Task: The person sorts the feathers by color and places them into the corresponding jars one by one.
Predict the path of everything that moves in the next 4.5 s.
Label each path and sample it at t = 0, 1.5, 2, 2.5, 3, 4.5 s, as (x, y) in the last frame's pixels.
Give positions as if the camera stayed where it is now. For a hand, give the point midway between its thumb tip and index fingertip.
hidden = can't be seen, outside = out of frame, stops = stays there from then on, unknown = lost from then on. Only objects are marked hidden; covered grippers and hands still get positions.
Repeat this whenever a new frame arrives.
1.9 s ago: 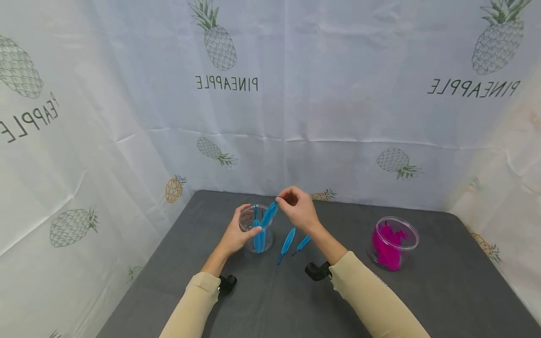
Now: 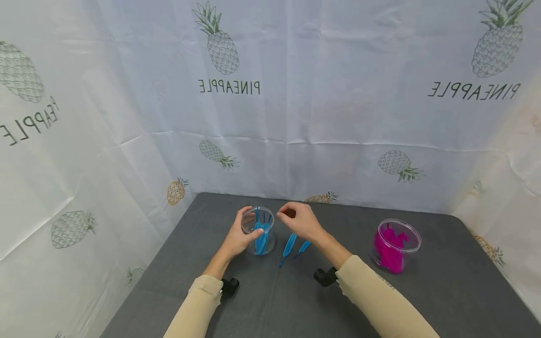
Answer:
right hand: (277, 217) (295, 255) stops

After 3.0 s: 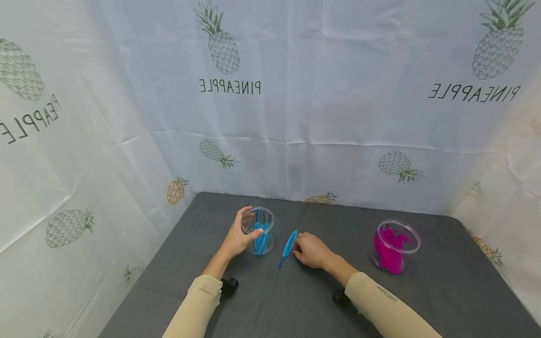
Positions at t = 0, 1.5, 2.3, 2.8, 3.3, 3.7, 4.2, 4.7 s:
small blue feather: hidden hidden hidden (287, 251) (287, 242) (287, 235) (278, 215) (268, 217)
right hand: (294, 256) (292, 258) (285, 254) (282, 246) (281, 232) (280, 219) (280, 203) (276, 203)

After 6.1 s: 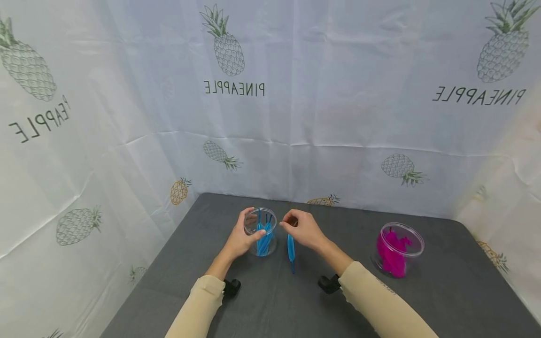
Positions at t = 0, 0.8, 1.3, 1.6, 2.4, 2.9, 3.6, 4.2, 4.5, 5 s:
blue feather: (292, 250) (292, 250) (292, 250) (290, 250) (290, 248) (291, 246) (290, 239) (291, 239) (289, 232) (289, 219)
right hand: (281, 227) (287, 248) (287, 259) (287, 264) (288, 266) (287, 264) (288, 250) (292, 232) (293, 222) (297, 208)

